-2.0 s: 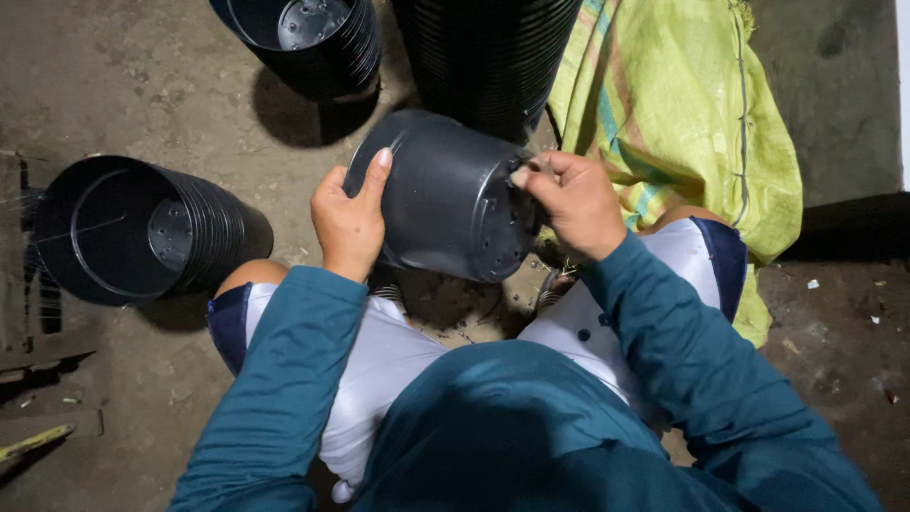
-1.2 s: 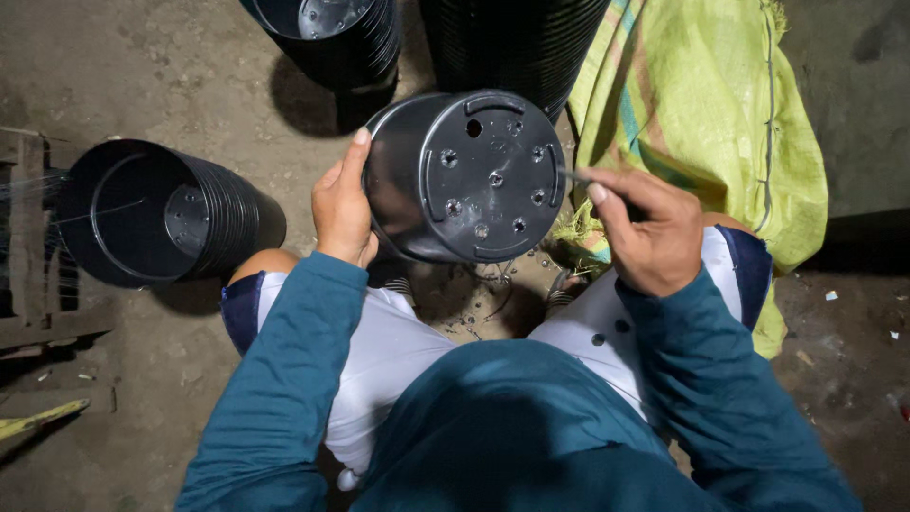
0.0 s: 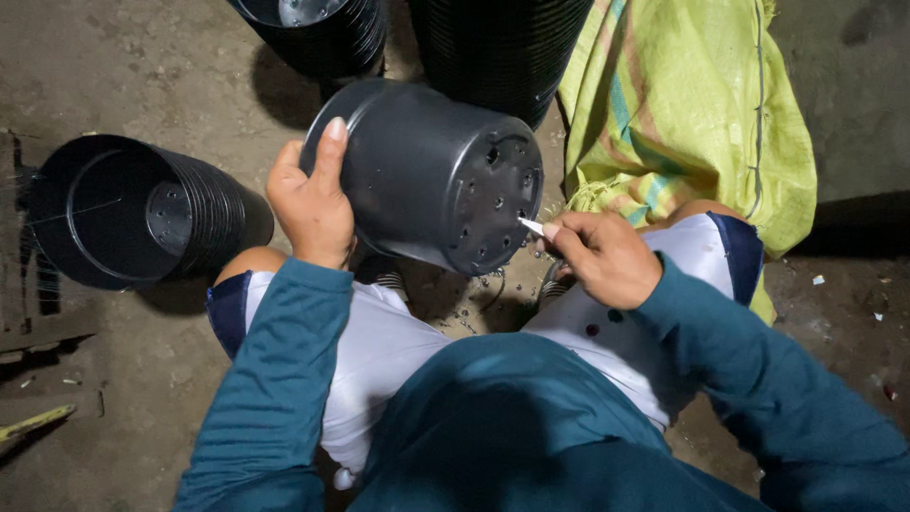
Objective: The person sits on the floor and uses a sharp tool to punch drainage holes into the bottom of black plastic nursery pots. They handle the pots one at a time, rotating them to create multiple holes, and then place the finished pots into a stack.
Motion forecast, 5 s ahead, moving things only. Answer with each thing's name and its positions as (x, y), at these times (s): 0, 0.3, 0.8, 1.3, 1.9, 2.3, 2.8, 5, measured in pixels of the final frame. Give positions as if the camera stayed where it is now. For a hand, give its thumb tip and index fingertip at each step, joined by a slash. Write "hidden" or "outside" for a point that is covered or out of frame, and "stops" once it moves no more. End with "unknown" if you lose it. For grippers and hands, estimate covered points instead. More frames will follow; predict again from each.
black plastic nursery pot: (424, 174) (416, 144) (417, 148) (421, 163) (438, 185) (427, 192) (402, 135) outside
small pointed knife: (540, 230) (540, 239) (551, 193) (511, 198) (490, 209) (499, 225) (491, 261) (550, 197)
left hand: (333, 128)/(342, 145) (317, 146)/(320, 156) (302, 141)/(322, 160) (307, 137)/(327, 158) (354, 141)/(356, 176) (362, 139)/(358, 160) (319, 143)/(310, 160) outside
right hand: (550, 231)/(546, 253) (545, 224)/(530, 248) (529, 207)/(537, 188) (525, 213)/(519, 184) (530, 224)/(465, 200) (518, 237)/(494, 214) (502, 254)/(479, 269) (555, 206)/(557, 195)

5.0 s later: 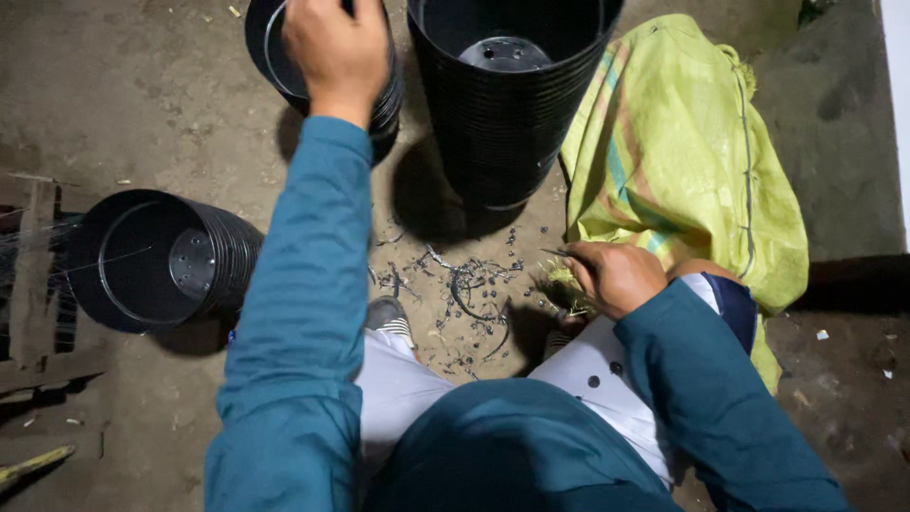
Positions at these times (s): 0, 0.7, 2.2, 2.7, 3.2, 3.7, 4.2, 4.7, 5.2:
black plastic nursery pot: (306, 40) (329, 52) (405, 201) (476, 244) (514, 262) (534, 268) (540, 269) stops
small pointed knife: (563, 255) (556, 251) (561, 240) (576, 244) (616, 258) (632, 264) (636, 262) (642, 303) (669, 306)
left hand: outside/(367, 2) (367, 104)/(362, 108) (298, 161)/(313, 187) (396, 193)/(404, 208) (452, 202)/(450, 222) (479, 205)/(476, 226) (492, 210)/(479, 231) (497, 218)/(476, 239) (495, 220)/(472, 245)
right hand: (568, 264)/(569, 253) (562, 259)/(562, 251) (563, 248)/(560, 229) (602, 264)/(585, 239) (651, 279)/(629, 251) (669, 277)/(641, 253) (684, 287)/(651, 246) (655, 310)/(638, 320) (636, 312)/(651, 303)

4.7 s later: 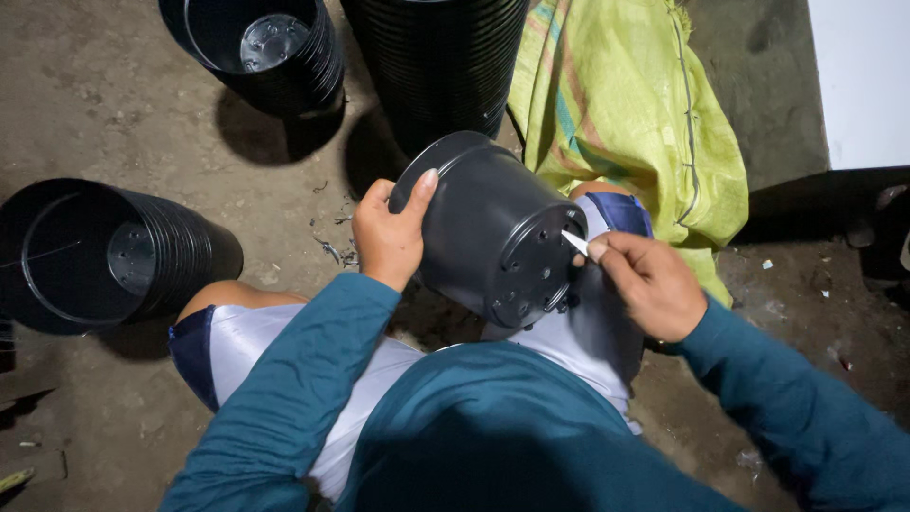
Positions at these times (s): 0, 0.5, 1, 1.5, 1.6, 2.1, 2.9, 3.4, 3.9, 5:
black plastic nursery pot: (488, 229) (489, 228) (493, 223) (491, 223) (492, 222) (490, 219) (492, 214) stops
small pointed knife: (582, 246) (607, 246) (623, 200) (549, 272) (544, 274) (546, 270) (546, 283) (565, 291) (561, 324) (593, 267)
left hand: (431, 178)/(416, 203) (432, 180)/(414, 210) (421, 168)/(406, 210) stops
right hand: (593, 251)/(580, 264) (576, 255)/(590, 245) (628, 201)/(624, 211) (579, 291)/(563, 267) (579, 297)/(554, 270) (592, 299)/(559, 262) (596, 314)/(557, 280) (587, 305)/(582, 298) (577, 316)/(547, 329) (623, 313)/(597, 271)

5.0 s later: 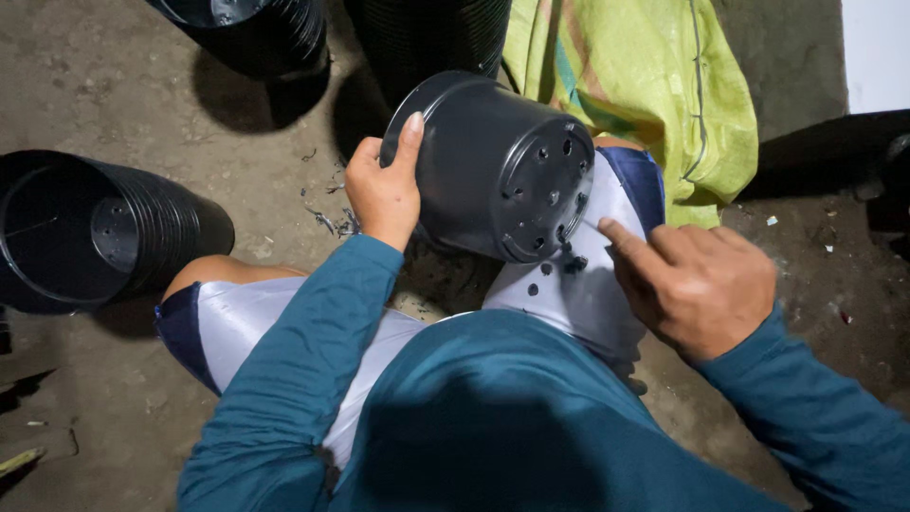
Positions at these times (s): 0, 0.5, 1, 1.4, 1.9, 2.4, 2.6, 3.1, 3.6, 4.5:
black plastic nursery pot: (489, 168) (489, 170) (491, 169) (493, 164) (495, 141) (494, 138) (493, 137) (497, 135) (493, 141) (493, 146)
small pointed knife: (594, 226) (545, 253) (546, 201) (560, 224) (562, 258) (571, 232) (574, 225) (559, 228) (617, 215) (567, 198)
left hand: (415, 124)/(403, 161) (416, 125)/(404, 164) (421, 122)/(405, 157) (423, 125)/(404, 152) (427, 131)/(400, 148) (428, 133)/(403, 145) (430, 134)/(404, 145) (434, 131)/(408, 149) (425, 126)/(408, 153) (424, 130)/(406, 158)
right hand: (625, 273)/(599, 230) (559, 268)/(553, 241) (592, 224)/(557, 190) (580, 239)/(572, 229) (574, 254)/(552, 267) (592, 243)/(562, 252) (594, 226)/(560, 240) (590, 263)/(574, 225) (597, 223)/(604, 198) (561, 211)/(559, 207)

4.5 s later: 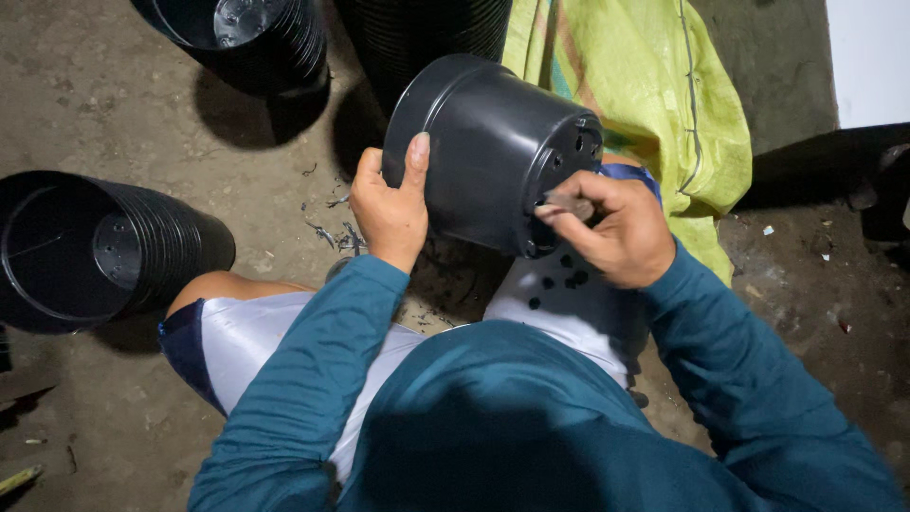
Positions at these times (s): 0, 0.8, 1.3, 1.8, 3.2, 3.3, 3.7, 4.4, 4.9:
black plastic nursery pot: (492, 154) (353, 54) outside outside outside outside outside hidden hidden
black plastic nursery pot: (223, 16) (223, 16) (223, 16) (223, 16) (209, 109) (248, 116) (422, 214) (479, 218) (488, 212)
small pointed knife: (566, 206) (594, 243) (613, 233) (621, 219) (612, 187) (598, 195) (534, 199) (591, 209) (594, 208)
left hand: (424, 140)/(406, 168) outside unknown
right hand: (560, 219)/(558, 215) (582, 261)/(574, 255) (589, 242)/(579, 244) (623, 226)/(606, 228) (623, 199)/(590, 194) (609, 199)/(578, 191) (559, 218)/(545, 193) (613, 223)/(611, 203) (628, 239)/(609, 204)

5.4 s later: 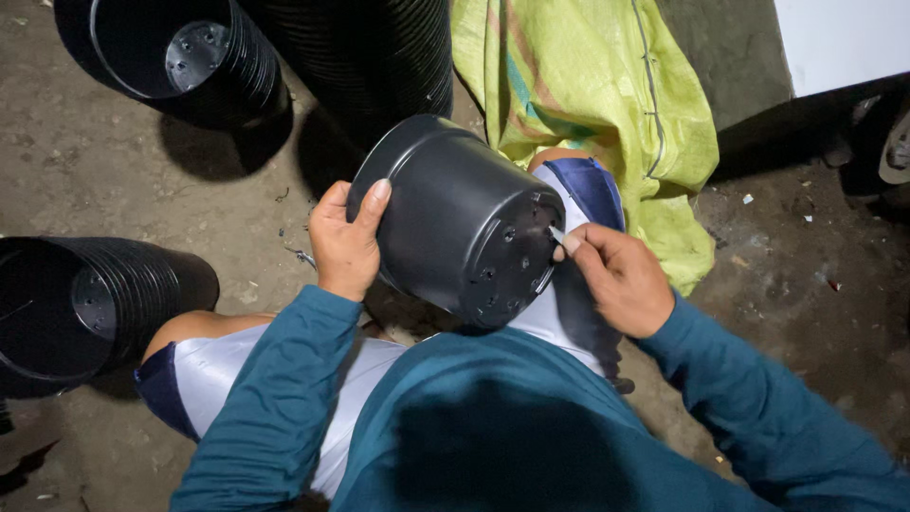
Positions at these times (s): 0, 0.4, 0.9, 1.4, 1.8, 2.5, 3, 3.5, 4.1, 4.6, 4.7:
small pointed knife: (562, 239) (567, 227) (565, 258) (568, 241) (586, 221) (600, 220) (561, 217) (546, 214) (566, 245) (563, 271) (570, 271)
left hand: (383, 189)/(381, 195) (384, 191)/(382, 200) (390, 197)/(382, 202) (393, 196)/(386, 202) (386, 187)/(383, 203) (376, 182)/(381, 198) (369, 167)/(378, 193) (378, 169)/(384, 194) (373, 178)/(375, 194) (373, 191)/(374, 203) (371, 188)/(373, 201)
right hand: (570, 243)/(561, 260) (579, 234)/(575, 242) (572, 253)/(560, 275) (578, 257)/(575, 250) (605, 242)/(599, 213) (597, 216)/(591, 217) (597, 244)/(569, 212) (600, 230)/(553, 208) (579, 252)/(572, 253) (576, 264)/(554, 280) (569, 262)/(562, 266)

